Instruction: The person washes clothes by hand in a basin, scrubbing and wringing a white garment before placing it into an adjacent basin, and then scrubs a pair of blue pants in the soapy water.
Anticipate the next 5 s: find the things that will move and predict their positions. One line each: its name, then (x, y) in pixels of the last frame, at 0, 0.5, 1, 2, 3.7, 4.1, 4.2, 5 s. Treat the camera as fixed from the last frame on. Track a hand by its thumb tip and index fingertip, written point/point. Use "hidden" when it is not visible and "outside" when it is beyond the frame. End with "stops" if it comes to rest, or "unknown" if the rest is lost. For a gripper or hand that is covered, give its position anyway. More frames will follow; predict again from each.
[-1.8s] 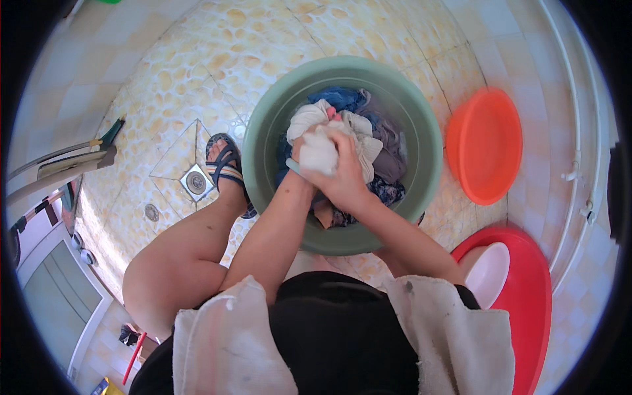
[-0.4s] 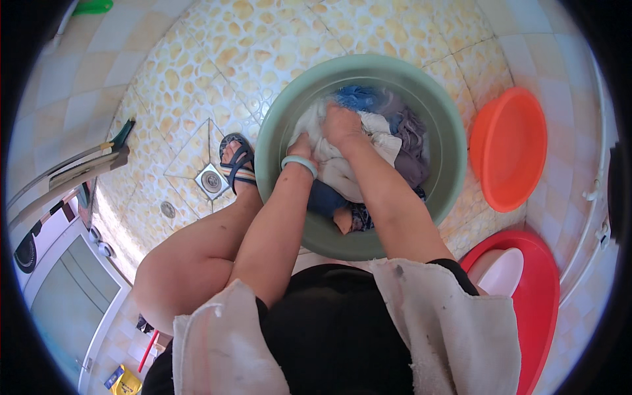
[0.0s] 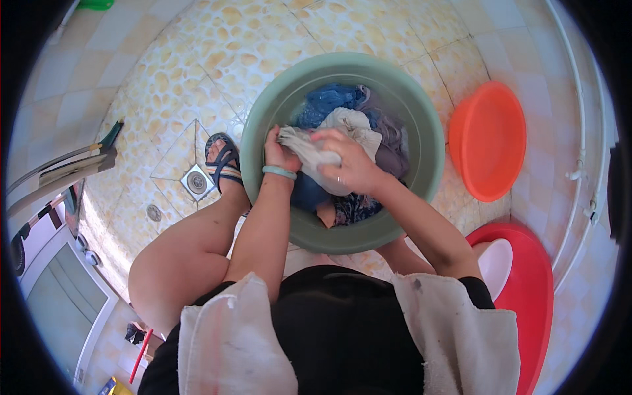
white garment: (328, 146) (331, 145) (338, 139) (444, 192) (331, 129) (318, 149) (307, 156) (330, 138)
left hand: (275, 122)/(295, 118) (312, 116)/(319, 106) (340, 99)/(367, 96) (395, 142)/(402, 163) (313, 124)/(292, 111) (310, 106)/(334, 110) (294, 109)/(317, 114) (321, 112)/(332, 111)
right hand: (321, 167)/(320, 150) (323, 106)/(335, 101) (344, 131)/(345, 83) (565, 209)/(579, 165) (348, 108)/(345, 96) (330, 204)/(317, 184) (306, 217)/(292, 198) (347, 112)/(354, 114)

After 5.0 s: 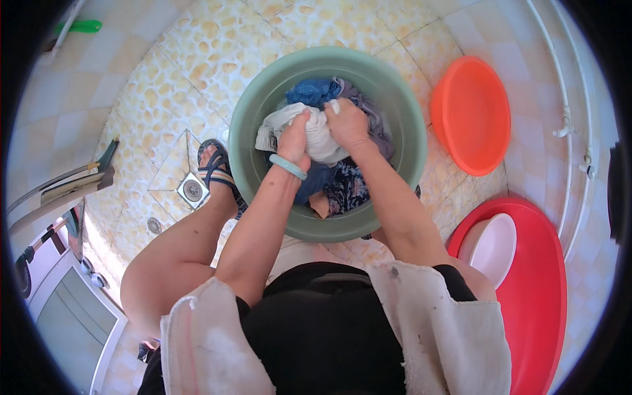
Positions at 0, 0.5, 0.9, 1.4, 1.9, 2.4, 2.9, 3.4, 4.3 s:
white garment: (312, 132) (318, 133) (315, 126) (275, 147) (268, 122) (255, 117) (278, 107) (295, 114) (306, 109)
blue pants: (313, 93) (313, 93) (313, 93) (313, 93) (310, 142) (312, 164) (305, 159) (315, 164) (315, 164)
gray-purple garment: (373, 126) (373, 126) (373, 126) (373, 126) (373, 126) (377, 153) (352, 176) stops
left hand: (300, 108)/(311, 106) (270, 89)/(293, 77) (269, 100)/(303, 78) (247, 115)/(258, 106) (224, 94)/(240, 86) (208, 94)/(232, 79) (230, 87)/(251, 73) (260, 89)/(281, 65) (318, 118)/(322, 94)
right hand: (325, 106)/(333, 107) (345, 163)/(353, 161) (294, 165)/(308, 127) (320, 141)/(329, 120) (314, 100)/(334, 89) (335, 170)/(334, 149) (322, 198)/(321, 184) (316, 158)/(318, 81) (341, 115)/(341, 101)

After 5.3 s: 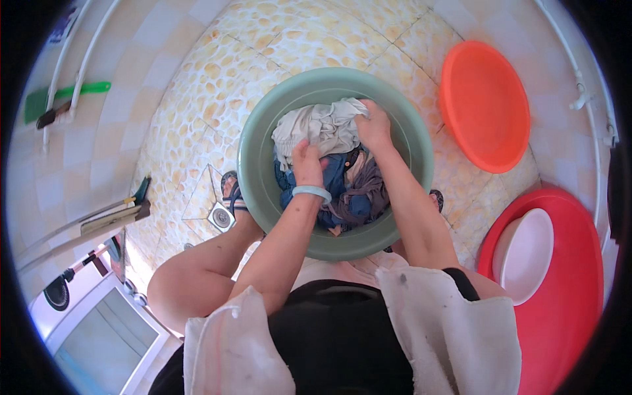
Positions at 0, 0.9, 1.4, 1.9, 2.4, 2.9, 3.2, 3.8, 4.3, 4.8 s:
white garment: (321, 126) (315, 138) (324, 133) (328, 125) (329, 128) (320, 126) (311, 146) (312, 170) (287, 176) (310, 149)
left hand: (311, 137)/(307, 135) (299, 123)/(312, 114) (294, 122)/(301, 119) (338, 139)/(335, 113) (337, 143)/(335, 117) (324, 160)/(315, 147) (292, 138)/(275, 124) (326, 180)/(324, 96) (315, 164)/(333, 119) (306, 178)/(311, 106)
right hand: (357, 119)/(356, 105) (326, 124)/(324, 112) (352, 109)/(355, 108) (355, 132)/(360, 116) (353, 135)/(362, 119) (369, 118)/(361, 91) (340, 96)/(316, 46) (327, 137)/(254, 83) (330, 189)/(360, 60) (355, 114)/(332, 44)

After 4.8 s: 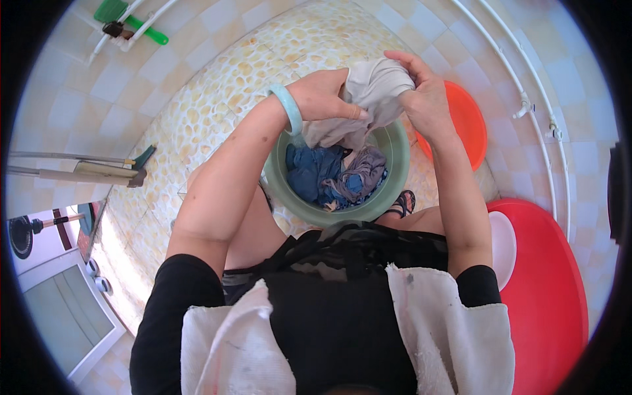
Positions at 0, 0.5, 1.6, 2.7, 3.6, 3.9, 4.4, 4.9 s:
white garment: (363, 99) (368, 75) (368, 120) (350, 121) (353, 135) (348, 124) (353, 117) (354, 111)
left hand: (361, 111)/(363, 82) (326, 85)/(333, 120) (356, 123)/(368, 112) (346, 122)/(355, 120) (356, 128)/(358, 125) (333, 118)/(351, 119) (324, 119)/(345, 107) (333, 118)/(352, 113)
right hand: (392, 82)/(387, 53) (401, 45)/outside (374, 101)/(368, 99) (363, 91)/(357, 89) (343, 104)/(354, 102) (349, 84)/(349, 94) (377, 111)/(346, 100) (396, 85)/(371, 82)

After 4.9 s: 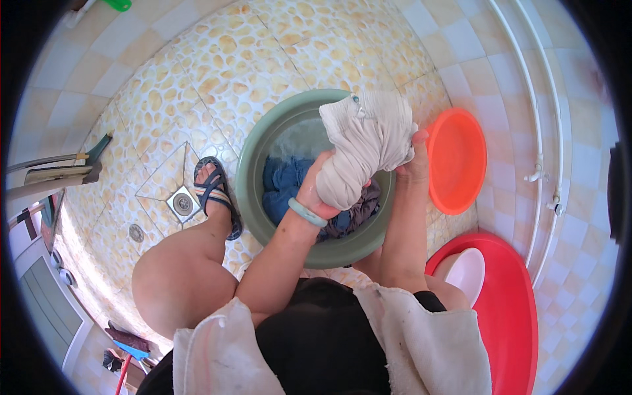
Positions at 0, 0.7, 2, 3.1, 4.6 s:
white garment: (363, 143) (375, 150) (352, 152) (366, 165) (446, 177)
left hand: (334, 147)/(360, 146) (352, 139)/(371, 141) (348, 153)/(341, 151) (356, 162)/(356, 159) (239, 119)/(242, 113)
right hand: (427, 128)/(391, 105) (399, 133)/(387, 100) (342, 125)/(353, 117) (379, 137)/(385, 134) (341, 178)/(331, 162)

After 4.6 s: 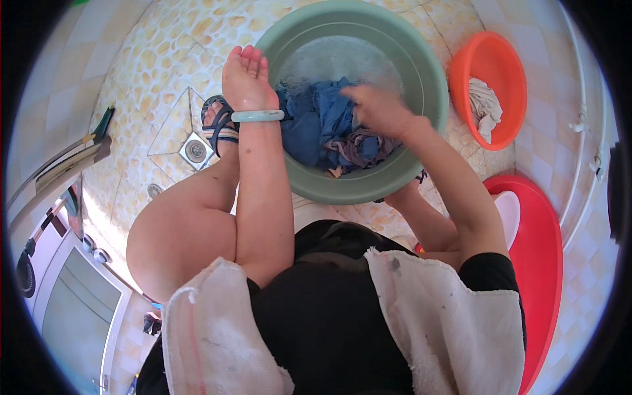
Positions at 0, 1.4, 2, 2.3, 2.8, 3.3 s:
blue pants: (316, 118) (346, 97) (338, 107) (362, 79) (357, 61) (350, 89)
left hand: (233, 52)/(239, 45) (313, 113)/(309, 102) (356, 107)/(389, 84) unknown
right hand: (365, 102)/(352, 85) (397, 95)/(398, 78) (354, 113)/(394, 70) (343, 113)/(365, 75) (430, 75)/(414, 48) (374, 104)/(379, 94)

